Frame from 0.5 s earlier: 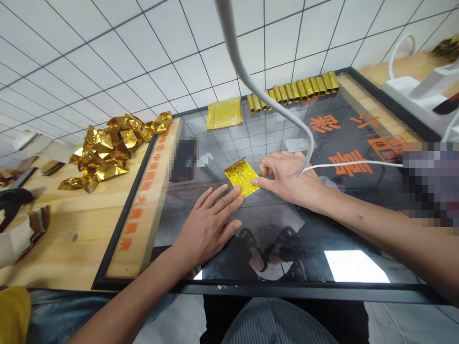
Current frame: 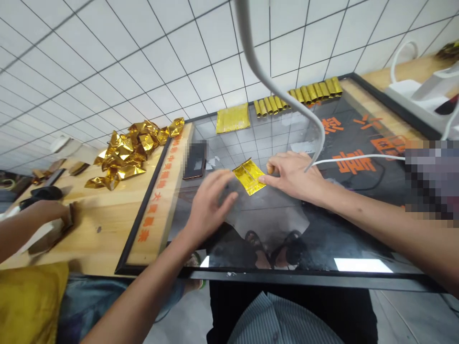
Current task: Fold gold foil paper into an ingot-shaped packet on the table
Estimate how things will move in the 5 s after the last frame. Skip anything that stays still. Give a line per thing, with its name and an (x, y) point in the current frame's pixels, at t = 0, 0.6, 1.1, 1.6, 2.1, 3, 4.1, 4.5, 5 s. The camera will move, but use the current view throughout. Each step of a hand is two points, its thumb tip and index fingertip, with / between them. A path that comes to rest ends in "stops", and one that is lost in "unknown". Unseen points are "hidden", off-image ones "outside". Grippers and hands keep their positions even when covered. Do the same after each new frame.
left hand: (236, 193)/(237, 175) (234, 173)/(239, 165) (272, 204)/(275, 188) (256, 196)/(269, 190) (255, 181)/(260, 183) (240, 180)/(248, 182) (255, 183)/(259, 183) (257, 178)/(260, 178) (260, 182)/(257, 180)
right hand: (262, 176)/(273, 176) (271, 164)/(274, 173) (273, 170)/(269, 167) (274, 170)/(269, 167) (273, 174)/(266, 174) (269, 183)/(259, 181) (265, 179)/(260, 178) stops

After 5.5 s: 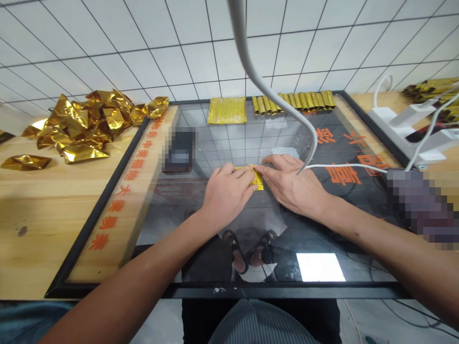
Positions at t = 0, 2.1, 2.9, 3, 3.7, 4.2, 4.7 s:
right hand: (267, 176)/(256, 169) (281, 187)/(262, 184) (283, 189)/(256, 189) (285, 189)/(257, 189) (284, 184)/(260, 182) (283, 176)/(260, 172) (279, 171)/(254, 167)

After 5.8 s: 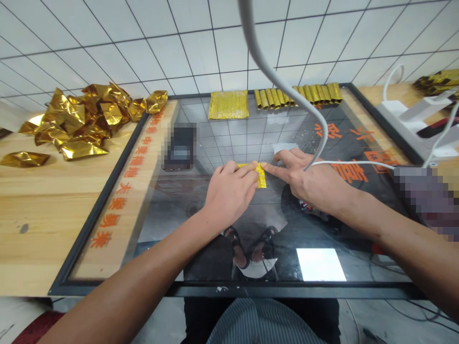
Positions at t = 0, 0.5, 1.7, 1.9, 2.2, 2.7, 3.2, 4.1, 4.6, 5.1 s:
small gold foil sheet: (255, 175) (255, 174) (245, 176) (244, 177) (245, 176) (246, 176) (240, 177) stops
left hand: (257, 181)/(256, 180) (256, 182)/(256, 179) (230, 175)/(231, 179) (231, 178)/(235, 176) (233, 181)/(238, 174) (234, 181)/(239, 173) (233, 181)/(238, 171) (229, 177)/(232, 169) (229, 178)/(231, 166) (231, 181)/(233, 167)
right hand: (288, 172)/(265, 168) (263, 176)/(252, 159) (261, 180)/(252, 170) (260, 179)/(252, 171) (261, 180)/(251, 173) (260, 179)/(244, 180) (247, 176)/(236, 171) (245, 177)/(238, 174) (245, 178)/(236, 171) (247, 177)/(234, 168)

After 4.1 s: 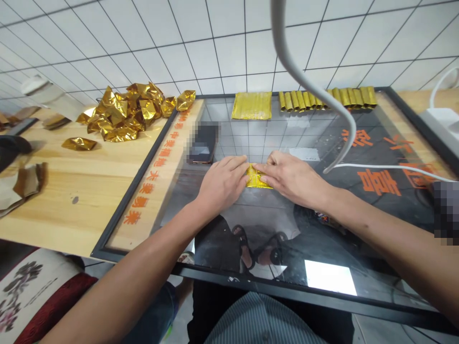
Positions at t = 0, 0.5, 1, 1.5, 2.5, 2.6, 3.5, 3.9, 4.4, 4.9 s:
left hand: (247, 175)/(251, 168) (247, 176)/(250, 165) (248, 180)/(251, 165) (249, 183)/(250, 165) (245, 203)/(254, 189) (244, 203)/(253, 190) (251, 182)/(252, 184) (252, 180)/(254, 181) (251, 182)/(256, 172) (253, 182)/(250, 183)

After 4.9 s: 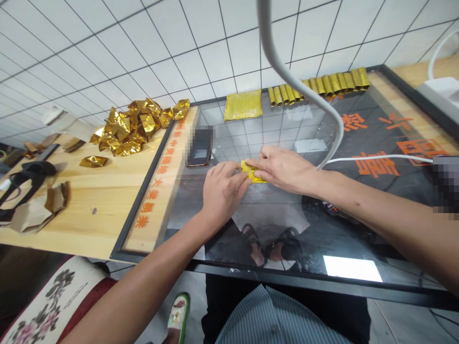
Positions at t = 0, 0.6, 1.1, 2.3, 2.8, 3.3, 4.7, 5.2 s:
left hand: (248, 178)/(247, 179) (248, 178)/(248, 179) (248, 179)/(249, 180) (242, 176)/(246, 166) (241, 175)/(245, 162) (241, 177)/(244, 160) (247, 178)/(248, 171) (249, 180)/(249, 184)
right hand: (257, 172)/(247, 163) (257, 172)/(248, 168) (258, 172)/(250, 167) (258, 172)/(251, 165) (258, 171)/(250, 164) (258, 171)/(251, 164) (258, 172)/(250, 166) (268, 168)/(270, 173)

